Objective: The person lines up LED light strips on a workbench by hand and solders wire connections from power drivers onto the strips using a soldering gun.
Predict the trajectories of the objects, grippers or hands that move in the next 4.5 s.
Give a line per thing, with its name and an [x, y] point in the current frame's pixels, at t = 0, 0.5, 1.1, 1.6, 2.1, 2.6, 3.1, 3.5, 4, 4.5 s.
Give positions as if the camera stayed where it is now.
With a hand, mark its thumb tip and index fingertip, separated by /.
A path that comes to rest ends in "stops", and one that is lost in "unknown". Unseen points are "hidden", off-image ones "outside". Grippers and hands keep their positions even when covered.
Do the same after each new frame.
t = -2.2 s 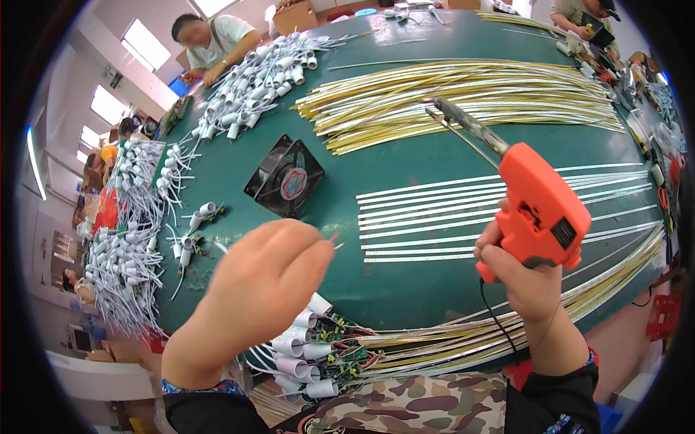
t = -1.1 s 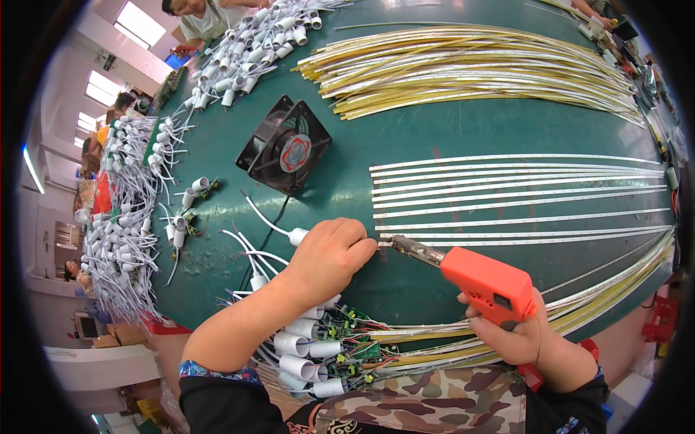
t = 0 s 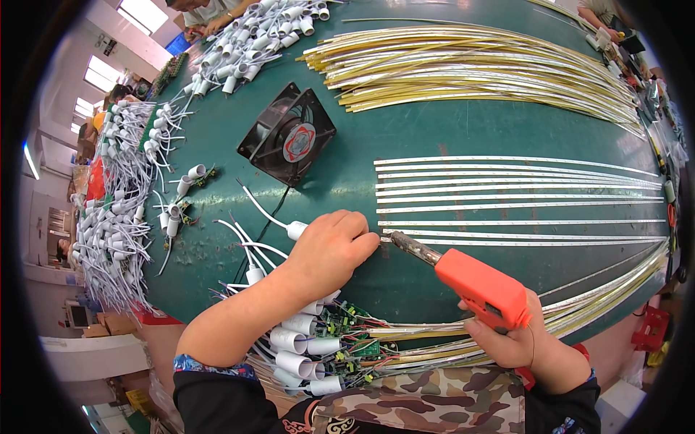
left hand: [360, 249]/[368, 242] [360, 249]/[369, 242] [365, 244]/[370, 238] [364, 244]/[369, 238] [370, 239]/[375, 229] [366, 244]/[378, 235] [362, 245]/[373, 238] stops

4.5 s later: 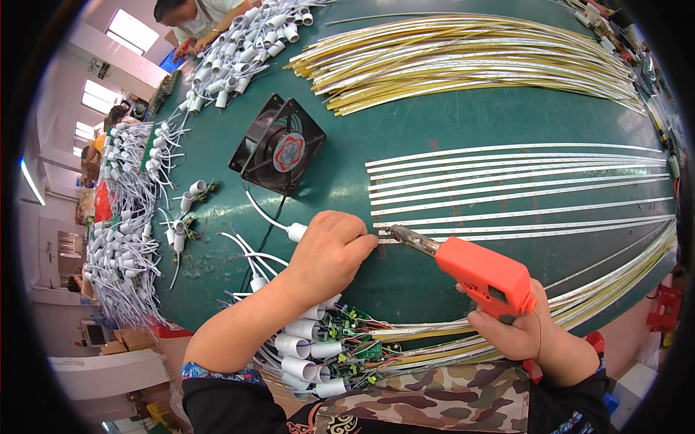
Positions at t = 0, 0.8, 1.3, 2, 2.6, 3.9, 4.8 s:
orange soldering gun: [485, 275] [473, 282] [478, 276] [524, 234] [562, 217] [531, 183] [561, 209]
power driver with white end cap: [198, 188] [198, 188] [198, 188] [198, 188] [208, 220] [398, 309] [321, 293]
left hand: [360, 250]/[371, 244] [361, 251]/[371, 247] [361, 252]/[369, 246] [187, 218]/[182, 194] [198, 210]/[201, 185] [445, 281]/[446, 254] [348, 225]/[343, 220]
right hand: [473, 321]/[471, 277] [468, 324]/[467, 270] [473, 321]/[468, 275] [513, 279]/[519, 228] [541, 262]/[528, 226] [476, 247]/[480, 231] [512, 264]/[518, 230]

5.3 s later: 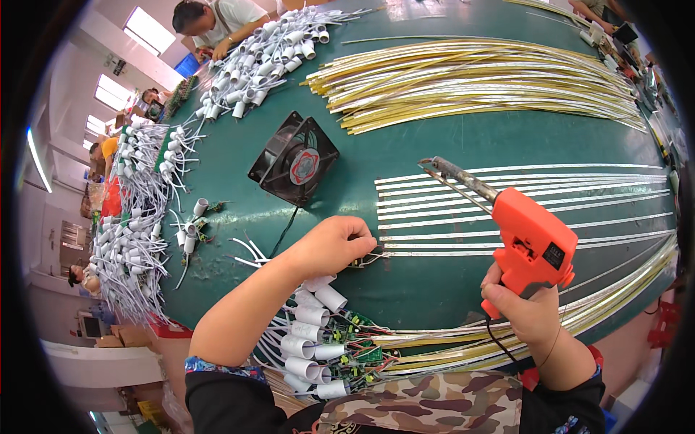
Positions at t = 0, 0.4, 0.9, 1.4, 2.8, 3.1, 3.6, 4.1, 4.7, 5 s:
orange soldering gun: [531, 239] [512, 256] [483, 279] [473, 284] [484, 281] [487, 277] [492, 274] stops
right hand: [490, 290]/[495, 263] [483, 304]/[482, 262] [473, 318]/[471, 286] [465, 324]/[465, 282] [473, 324]/[472, 287] [474, 320]/[473, 287] [480, 316]/[479, 281] [479, 316]/[479, 281] [484, 316]/[479, 273] [480, 317]/[476, 276]

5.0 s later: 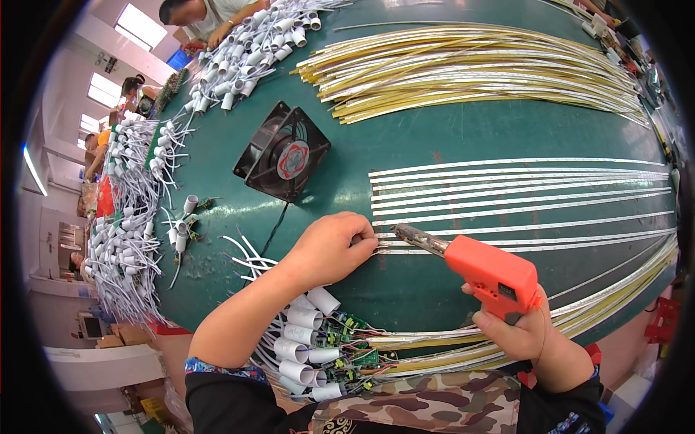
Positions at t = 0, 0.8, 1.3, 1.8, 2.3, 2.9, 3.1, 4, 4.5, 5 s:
orange soldering gun: [491, 272] [474, 282] [485, 276] [490, 274] [493, 271] [493, 270] [494, 269] [475, 282] [481, 281] [486, 275]
left hand: [375, 244]/[368, 242] [371, 244]/[364, 242] [371, 245]/[364, 243] [366, 252]/[363, 241] [373, 261]/[376, 250] [369, 251]/[369, 244] stops
right hand: [480, 320]/[476, 278] [466, 326]/[465, 289] [473, 324]/[474, 283] [478, 322]/[479, 280] [482, 319]/[482, 274] [481, 319]/[481, 273] [481, 318]/[481, 272] [466, 324]/[470, 280] [471, 326]/[473, 282] [474, 322]/[476, 279]

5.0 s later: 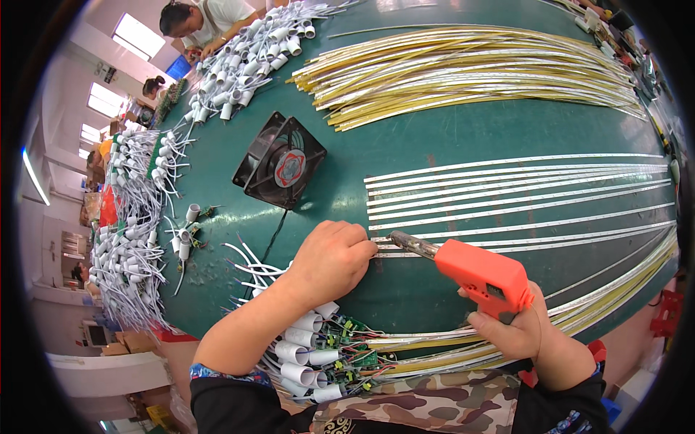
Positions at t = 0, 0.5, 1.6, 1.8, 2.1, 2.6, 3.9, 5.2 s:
orange soldering gun: [482, 277] [515, 262] [574, 231] [570, 240] [530, 215] [494, 213] [517, 209] [514, 211]
power driver with white end cap: [193, 213] [193, 213] [207, 224] [266, 273] [422, 313] [450, 302] [449, 306] [428, 321]
long white LED strip: [532, 247] [565, 252] hidden hidden hidden hidden hidden hidden
long white LED strip: [532, 241] [565, 249] hidden hidden hidden hidden hidden hidden
left hand: [363, 259]/[370, 251] [354, 278]/[354, 267] [217, 236]/[218, 208] [279, 270]/[293, 223] [409, 286]/[435, 236] [457, 285]/[455, 222] [450, 302]/[469, 259] [452, 274]/[444, 275]
right hand: [471, 324]/[472, 281] [498, 312]/[497, 261] [561, 281]/[543, 228] [551, 295]/[525, 254] [478, 275]/[492, 227] [469, 262]/[496, 205] [474, 267]/[490, 228] [476, 262]/[486, 249]

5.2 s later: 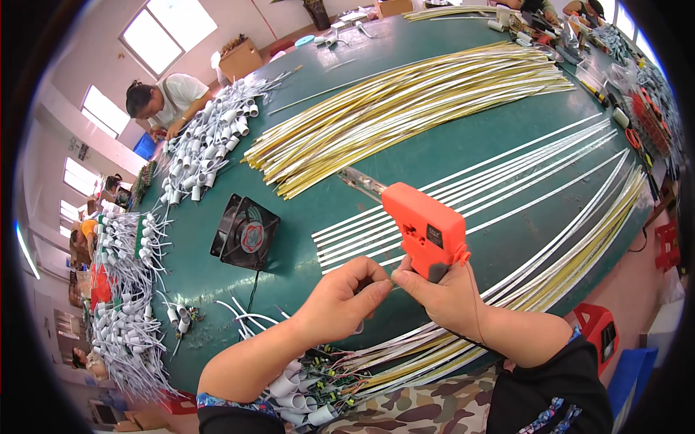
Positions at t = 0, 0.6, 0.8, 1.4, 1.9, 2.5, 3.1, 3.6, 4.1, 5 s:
orange soldering gun: [424, 226] [444, 224] [436, 247] [407, 284] [404, 290] [411, 285] [409, 281] [413, 276] [411, 278] [401, 286]
power driver with white end cap: [358, 322] [297, 337] stops
left hand: [383, 288]/[380, 290] [314, 294]/[309, 295] [325, 286]/[320, 287] stops
right hand: [400, 274]/[409, 262] [425, 279]/[422, 241] [430, 288]/[420, 248] [409, 318]/[399, 286] [409, 321]/[395, 284] [414, 320]/[401, 281] [413, 315]/[403, 271] [415, 316]/[407, 274] [411, 314]/[405, 276] [405, 319]/[395, 283]

